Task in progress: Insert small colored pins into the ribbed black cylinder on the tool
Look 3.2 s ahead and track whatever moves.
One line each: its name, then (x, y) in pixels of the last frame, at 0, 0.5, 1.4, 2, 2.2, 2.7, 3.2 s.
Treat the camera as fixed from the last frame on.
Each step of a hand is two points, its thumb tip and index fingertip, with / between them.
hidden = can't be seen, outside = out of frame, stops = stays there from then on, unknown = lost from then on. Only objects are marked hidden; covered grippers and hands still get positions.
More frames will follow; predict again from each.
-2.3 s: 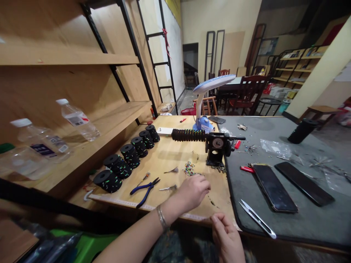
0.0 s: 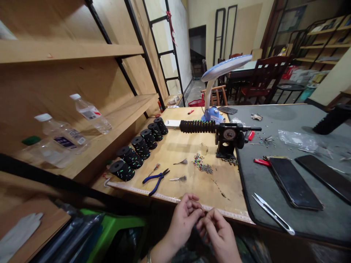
right hand: (204, 215)/(204, 227) (205, 215)/(204, 225) (205, 214)/(205, 224) (205, 214)/(205, 224) (205, 214)/(205, 224) (204, 211)/(204, 221) (202, 208)/(203, 216)

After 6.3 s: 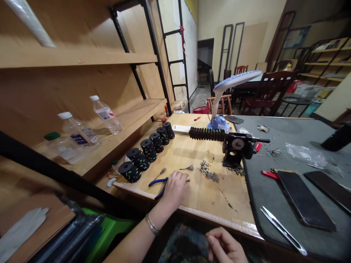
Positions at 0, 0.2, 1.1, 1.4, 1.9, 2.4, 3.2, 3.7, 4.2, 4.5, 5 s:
gray wire bundle with white stem: (187, 180) (186, 185) (201, 233) (201, 233) (203, 234) (198, 227) (198, 228) (200, 230) (201, 232) stops
left hand: (183, 181)/(189, 180) (183, 186)/(186, 188) (206, 238)/(200, 239) (208, 236)/(201, 238) (208, 234)/(203, 237) (206, 230)/(202, 232) (204, 229)/(202, 231) (203, 233)/(203, 235) (206, 235)/(204, 237) (209, 240)/(206, 238) (208, 239)/(206, 239)

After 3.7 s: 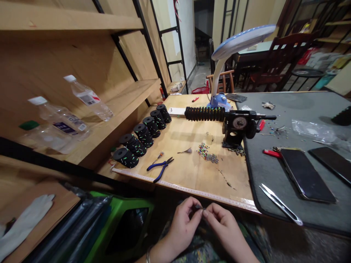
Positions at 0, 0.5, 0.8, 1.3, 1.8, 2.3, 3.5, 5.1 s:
gray wire bundle with white stem: (199, 207) (200, 209) (200, 210) (199, 210) (198, 208) (188, 188) (193, 195) (178, 163)
left hand: (202, 210)/(202, 211) (205, 212)/(203, 213) (208, 216)/(204, 214) (207, 215)/(205, 215) (205, 210)/(204, 212) (193, 187)/(193, 193) (206, 194)/(205, 200) (159, 154)/(161, 152)
right hand: (202, 209)/(209, 221) (209, 202)/(212, 211) (212, 201)/(215, 211) (211, 201)/(213, 211) (207, 205)/(207, 212) (211, 210)/(214, 217) (224, 196)/(218, 188) unknown

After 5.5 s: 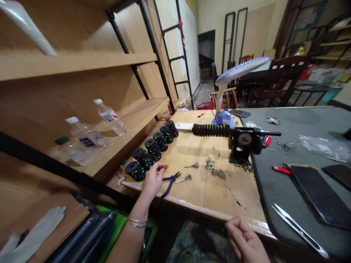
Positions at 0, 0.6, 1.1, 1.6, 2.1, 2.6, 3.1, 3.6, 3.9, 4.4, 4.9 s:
wire bundle with orange beads: (164, 167) (211, 225) (212, 224) (215, 227) (216, 227) (215, 227) (212, 226) (212, 228) (214, 228) (215, 231) (217, 234)
left hand: (164, 168)/(167, 167) (219, 228)/(214, 229) (219, 225)/(213, 229) (222, 231)/(213, 232) (223, 232)/(219, 234) (223, 231)/(220, 234) (218, 232)/(216, 233) (213, 231)/(214, 234) (213, 232)/(215, 235) (212, 234)/(216, 238) (213, 236)/(219, 240)
right hand: (229, 222)/(227, 232) (231, 227)/(232, 238) (225, 226)/(226, 236) (221, 227)/(222, 235) (222, 227)/(223, 235) (223, 226)/(224, 237) (227, 227)/(228, 238) (218, 233)/(222, 251) (216, 233)/(223, 250) (220, 230)/(223, 247) (223, 228)/(220, 233)

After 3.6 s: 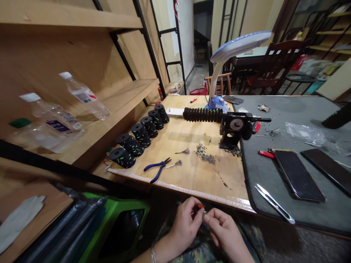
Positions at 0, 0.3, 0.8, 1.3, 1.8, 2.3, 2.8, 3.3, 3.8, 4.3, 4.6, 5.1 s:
wire bundle with orange beads: (200, 207) (201, 207) (202, 209) (204, 212) (202, 211) (202, 212) (200, 209) (195, 201) (183, 184) (200, 193) (195, 188) (196, 192)
left hand: (201, 209)/(202, 211) (200, 210)/(203, 212) (199, 211)/(203, 215) (201, 214)/(206, 217) (205, 214)/(205, 217) (213, 235)/(207, 220) (206, 216)/(206, 216) (202, 209)/(204, 208) (190, 184)/(191, 187) (214, 203)/(212, 199) (208, 192)/(203, 195) (210, 199)/(207, 194)
right hand: (205, 211)/(208, 225) (204, 211)/(208, 224) (207, 209)/(209, 221) (210, 207)/(207, 210) (215, 202)/(214, 212) (215, 202)/(214, 212) (213, 203)/(213, 213) (205, 211)/(207, 219) (216, 209)/(221, 219) (216, 207)/(219, 216) (215, 203)/(217, 214) (217, 201)/(219, 212)

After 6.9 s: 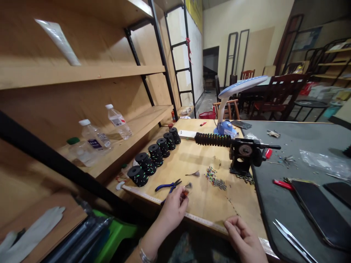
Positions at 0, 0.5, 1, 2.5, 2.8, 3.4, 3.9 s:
gray wire bundle with white stem: (188, 186) (189, 183) (186, 173) (215, 234) (215, 235) (213, 239) (210, 235)
left hand: (186, 198)/(190, 194) (185, 186)/(187, 186) (185, 178)/(189, 177) (223, 242)/(214, 244) (223, 240)/(212, 241) (221, 243)/(213, 241) (218, 242)/(213, 244)

